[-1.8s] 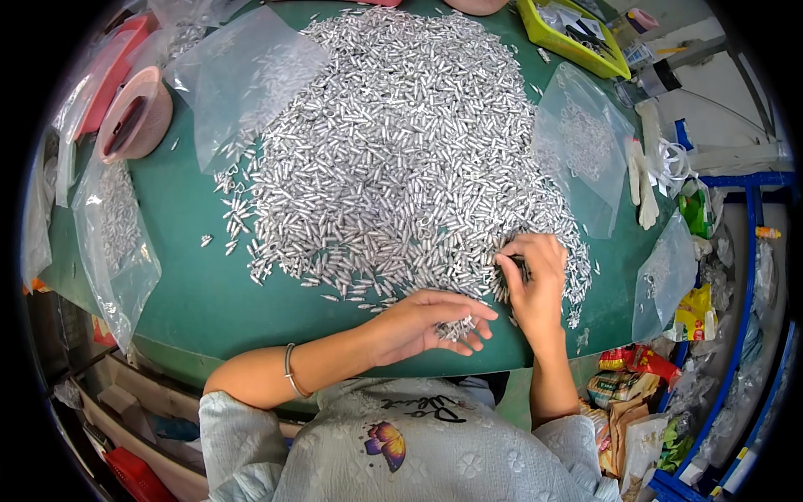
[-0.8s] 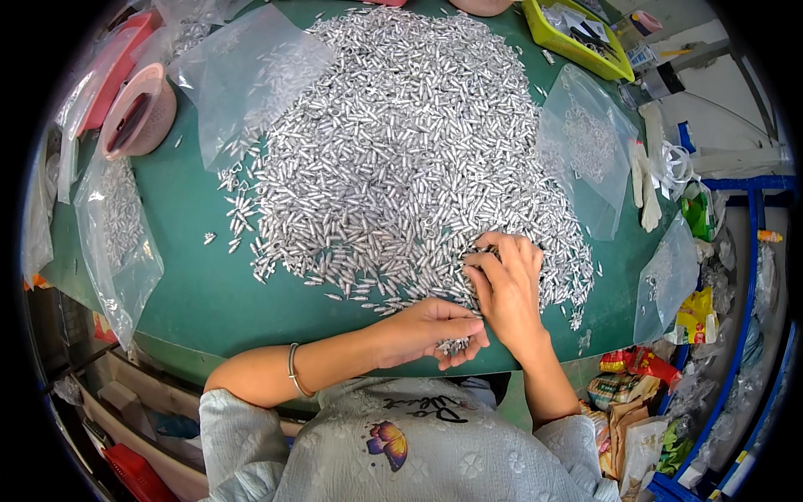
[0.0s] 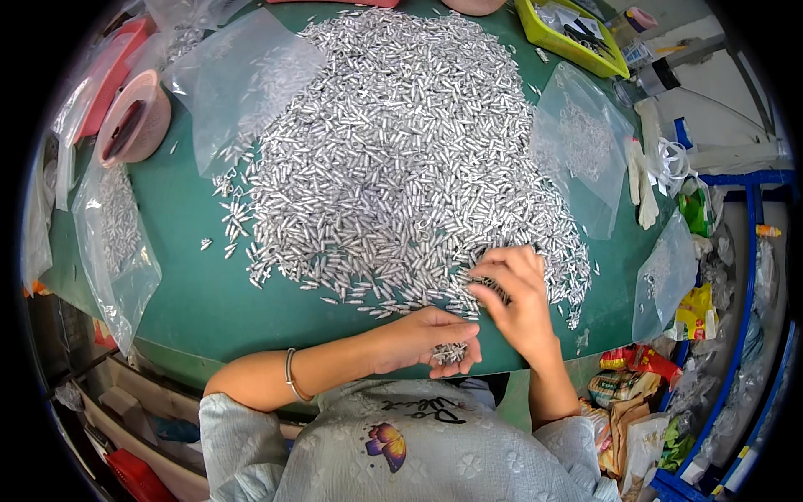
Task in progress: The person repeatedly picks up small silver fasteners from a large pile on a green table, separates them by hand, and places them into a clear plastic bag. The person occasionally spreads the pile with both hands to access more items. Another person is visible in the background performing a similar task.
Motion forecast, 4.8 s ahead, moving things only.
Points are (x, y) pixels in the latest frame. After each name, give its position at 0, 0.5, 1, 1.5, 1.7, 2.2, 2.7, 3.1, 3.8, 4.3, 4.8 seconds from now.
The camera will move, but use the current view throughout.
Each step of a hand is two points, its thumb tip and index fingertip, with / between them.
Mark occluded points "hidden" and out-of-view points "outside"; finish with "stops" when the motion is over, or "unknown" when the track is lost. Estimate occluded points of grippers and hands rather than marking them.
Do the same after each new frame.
handful of small silver fasteners: (449, 353) (448, 356) (453, 354) (451, 356) (451, 344) (455, 344) (458, 343) (446, 348) (451, 324) (437, 312) (448, 323)
left hand: (476, 325)/(473, 361) (477, 333)/(472, 362) (475, 325)/(478, 360) (476, 332)/(474, 363) (471, 319)/(480, 349) (471, 325)/(486, 337) (475, 324)/(489, 335) (475, 331)/(485, 345) (459, 294)/(484, 309) (435, 262)/(463, 306) (460, 289)/(479, 318)
right hand: (478, 285)/(482, 275) (473, 291)/(473, 277) (503, 284)/(506, 275) (476, 306)/(487, 291) (489, 317)/(497, 309) (500, 292)/(512, 287) (478, 275)/(490, 234) (505, 299)/(503, 280) (496, 268)/(493, 261) (501, 241)/(507, 235) (521, 240)/(524, 228)

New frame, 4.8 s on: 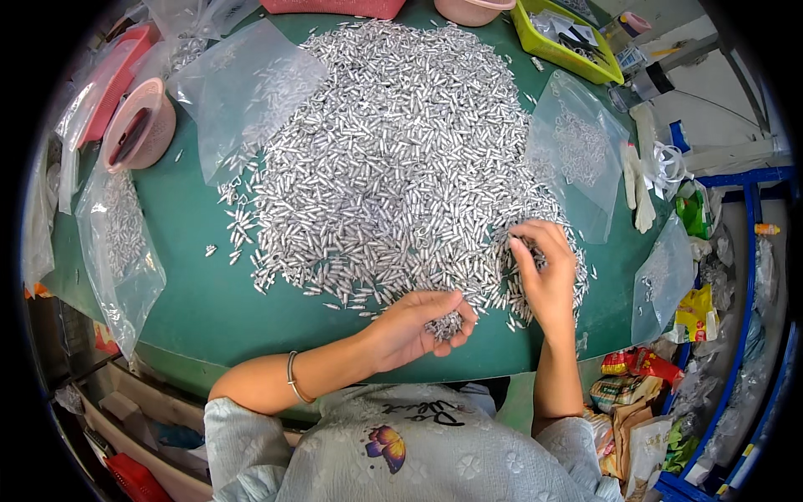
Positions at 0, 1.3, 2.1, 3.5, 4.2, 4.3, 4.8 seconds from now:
handful of small silver fasteners: (444, 325) (442, 321) (446, 334) (444, 345) (441, 324) (444, 327) (381, 271)
left hand: (454, 292)/(474, 320) (454, 289)/(480, 309) (462, 310)/(482, 322) (470, 328)/(484, 334) (455, 295)/(472, 307) (462, 297)/(477, 311) (376, 243)/(397, 239)
right hand: (513, 243)/(516, 232) (481, 295)/(480, 287) (495, 273)/(501, 261) (521, 261)/(524, 248) (502, 258)/(501, 240) (508, 235)/(519, 208) (466, 284)/(470, 255)

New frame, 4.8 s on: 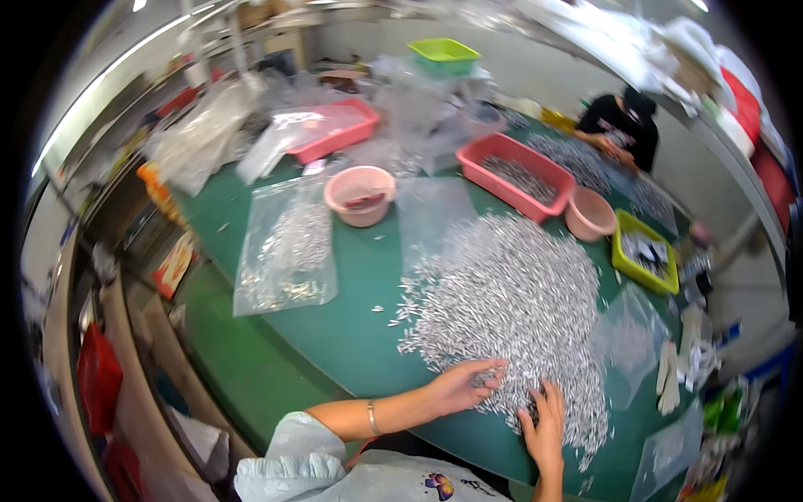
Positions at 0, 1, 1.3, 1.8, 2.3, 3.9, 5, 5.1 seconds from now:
clear plastic bag: (442, 227) (442, 227) (442, 227) (442, 227) (442, 227) (432, 199) (432, 231) (432, 231)
handful of small silver fasteners: (482, 378) (425, 384) (500, 402) (489, 385) (479, 369) hidden (438, 210) (438, 210)
left hand: (489, 360)/(499, 363) (440, 364)/(448, 367) (523, 409)/(531, 405) (539, 394)/(543, 386) (493, 344)/(497, 347) (411, 153)/(424, 150) (465, 377)/(486, 360) (454, 381)/(477, 366)
right hand: (524, 412)/(534, 393) (526, 411)/(523, 393) (531, 403)/(514, 383) (539, 398)/(555, 375) (527, 396)/(529, 379) (506, 393)/(502, 387) (468, 424)/(489, 386) (473, 428)/(489, 394)

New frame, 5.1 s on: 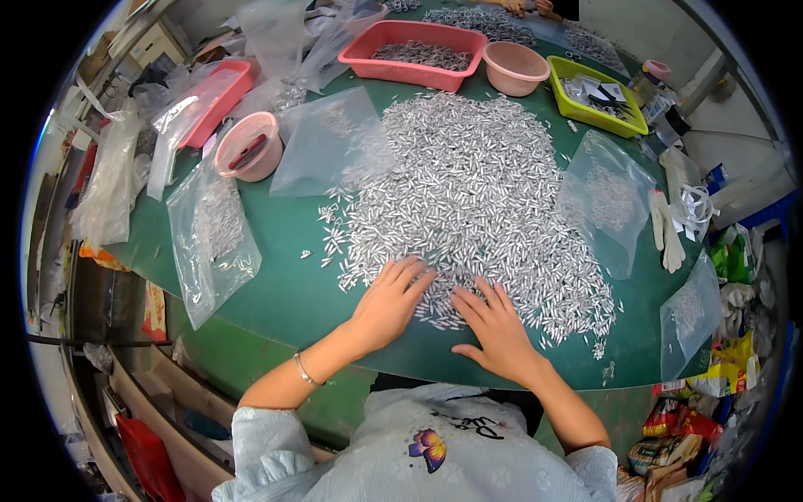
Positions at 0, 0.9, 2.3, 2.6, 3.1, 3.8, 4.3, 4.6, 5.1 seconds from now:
left hand: (416, 297)/(434, 273) (456, 185)/(463, 159) (487, 194)/(484, 153) (486, 200)/(480, 160) (470, 226)/(476, 194) (456, 283)/(470, 258) (459, 316)/(470, 284) (473, 316)/(479, 266) (479, 292)/(481, 250)
right hand: (457, 344)/(459, 300) (495, 176)/(499, 154) (494, 159)/(494, 152) (493, 164)/(492, 160) (483, 195)/(489, 189) (471, 271)/(476, 247) (484, 307)/(483, 281) (469, 325)/(484, 277) (471, 300)/(486, 247)

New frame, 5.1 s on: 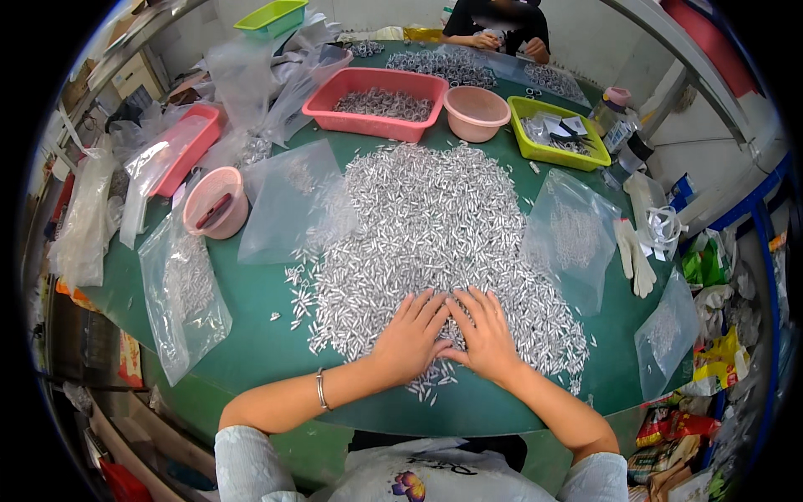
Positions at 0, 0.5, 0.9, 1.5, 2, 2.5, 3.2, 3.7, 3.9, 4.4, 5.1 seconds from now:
left hand: (447, 346)/(446, 305) (446, 317)/(450, 282) (444, 355)/(448, 325) (433, 388)/(447, 371) (454, 409)/(460, 360) (457, 382)/(460, 340) (462, 398)/(467, 355) (463, 399)/(467, 361) (463, 397)/(466, 361) stops
right hand: (441, 354)/(451, 302) (444, 324)/(453, 281) (448, 349)/(448, 320) (463, 384)/(458, 365) (461, 393)/(467, 356) (462, 371)/(467, 337) (467, 294)/(470, 288) (468, 229)/(452, 229) (451, 212)/(445, 213) (403, 256)/(406, 246) (463, 179)/(469, 178)

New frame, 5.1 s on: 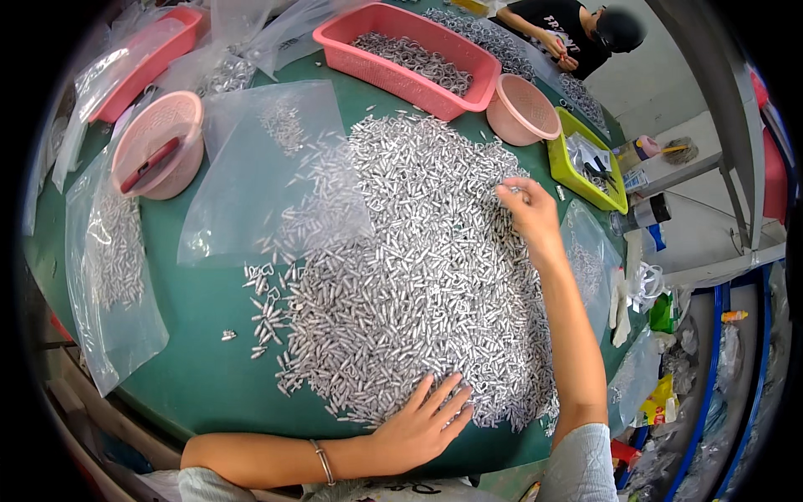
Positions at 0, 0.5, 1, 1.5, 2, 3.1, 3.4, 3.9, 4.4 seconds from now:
a few small silver fasteners: hidden (532, 196) (547, 185) hidden hidden hidden hidden hidden (527, 151)
right hand: (502, 190)/(505, 189) (548, 177)/(529, 180) (545, 173)/(533, 177) (463, 161)/(476, 162) (529, 132)/(520, 138) (480, 157)/(482, 154) (509, 132)/(499, 138) (455, 142)/(459, 141) (541, 125)/(531, 133)

